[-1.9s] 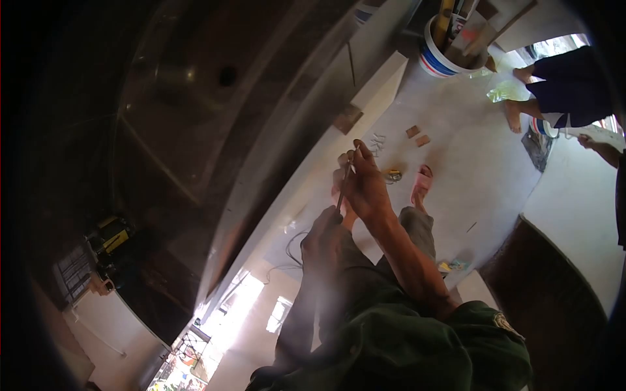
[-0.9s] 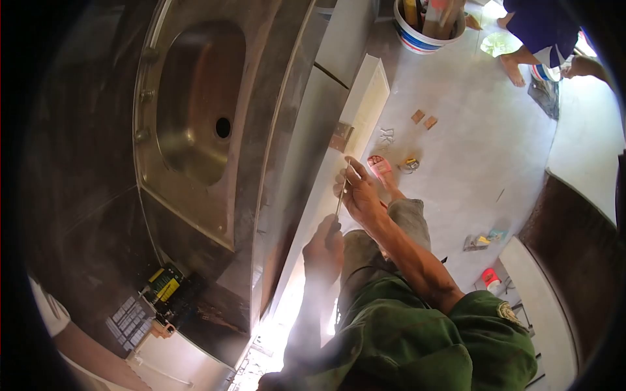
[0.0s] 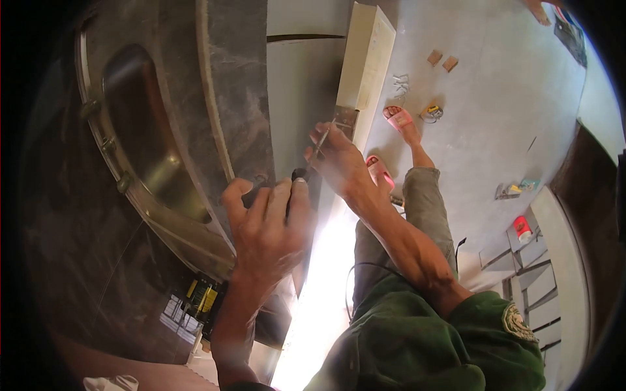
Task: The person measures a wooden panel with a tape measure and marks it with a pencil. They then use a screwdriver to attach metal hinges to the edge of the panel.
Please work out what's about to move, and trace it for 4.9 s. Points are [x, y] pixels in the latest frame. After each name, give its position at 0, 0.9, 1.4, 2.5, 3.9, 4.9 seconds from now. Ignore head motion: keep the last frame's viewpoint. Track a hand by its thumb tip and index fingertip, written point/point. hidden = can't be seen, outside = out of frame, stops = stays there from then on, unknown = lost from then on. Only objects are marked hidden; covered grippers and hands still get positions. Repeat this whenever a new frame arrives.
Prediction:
black-handled screwdriver: [302, 172] [303, 161] [303, 159] [302, 159] [292, 169] [302, 157]
left hand: [302, 196]/[297, 187] [302, 179]/[299, 172] [300, 182]/[303, 171] [302, 176]/[307, 162] [319, 199]/[317, 171] [316, 133]/[299, 104]
right hand: [335, 125]/[322, 127] [337, 119]/[325, 124] [337, 119]/[326, 122] [336, 115]/[328, 109] [333, 111]/[337, 114] [334, 111]/[337, 118]

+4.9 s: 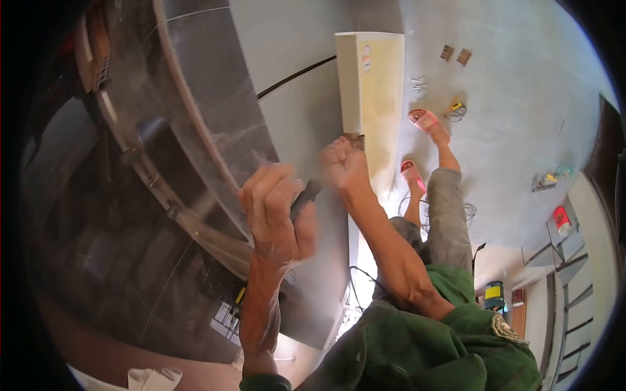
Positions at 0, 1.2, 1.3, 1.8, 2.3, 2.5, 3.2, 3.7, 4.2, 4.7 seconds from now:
black-handled screwdriver: [309, 193] [314, 188] [313, 187] [312, 177] [308, 182] [311, 178] [312, 185] [306, 189] [308, 181] [307, 187]
left hand: [303, 186]/[287, 163] [332, 194]/[334, 184] [324, 185]/[332, 182] [319, 197]/[333, 165] [321, 198]/[325, 188] [319, 203]/[324, 179] [323, 209]/[323, 183] [311, 188]/[320, 189] [312, 216]/[322, 185] [314, 196]/[318, 196]

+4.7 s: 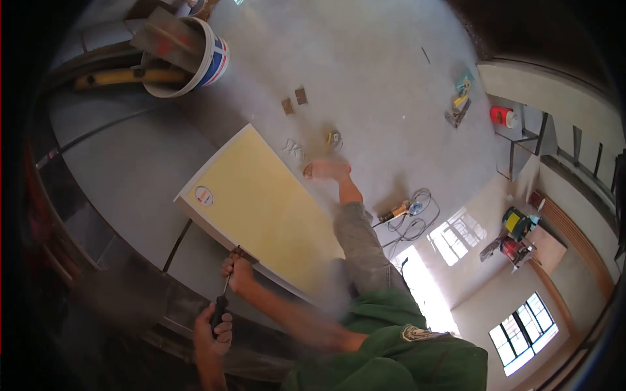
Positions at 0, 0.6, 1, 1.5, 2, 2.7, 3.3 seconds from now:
black-handled screwdriver: [221, 301] [219, 294] [220, 298] [232, 297] [242, 294] [241, 290] [236, 292]
left hand: [213, 308]/[221, 305] [219, 310]/[210, 291] [219, 303]/[219, 300] [226, 305]/[218, 290] [248, 307]/[233, 289] stops
right hand: [233, 251]/[231, 255] [230, 251]/[232, 254] [235, 251]/[232, 253] [245, 245]/[242, 249] [248, 244]/[245, 248] stops

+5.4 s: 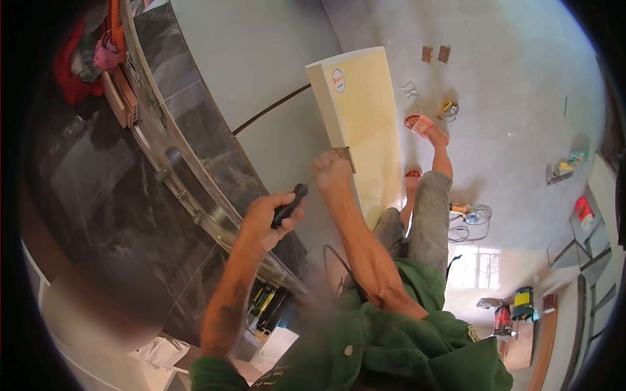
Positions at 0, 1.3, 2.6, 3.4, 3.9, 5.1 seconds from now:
black-handled screwdriver: [296, 195] [313, 192] [314, 192] [295, 202] [301, 203] [318, 196]
left hand: [288, 194]/[297, 194] [305, 213]/[306, 184] [314, 215]/[312, 191] [297, 210]/[296, 213] [299, 201]/[306, 206] [321, 207]/[320, 201]
right hand: [336, 152]/[333, 152] [333, 160]/[321, 168] [337, 173]/[333, 176] [366, 166]/[333, 147] [368, 168]/[338, 146] [363, 156]/[346, 152]

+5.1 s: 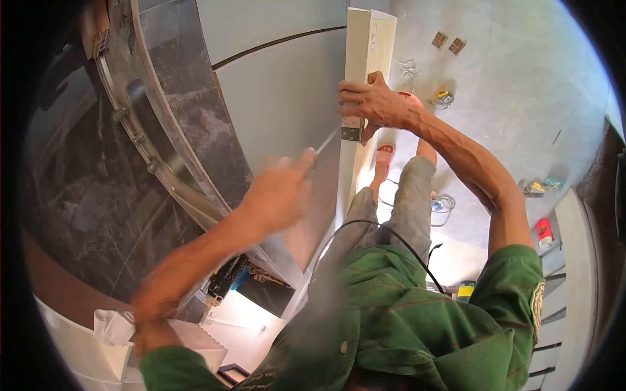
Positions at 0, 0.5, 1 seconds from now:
black-handled screwdriver: [311, 161] [296, 162] [293, 160]
left hand: [314, 177]/[311, 167] [287, 161]/[296, 155] [280, 158]/[290, 156]

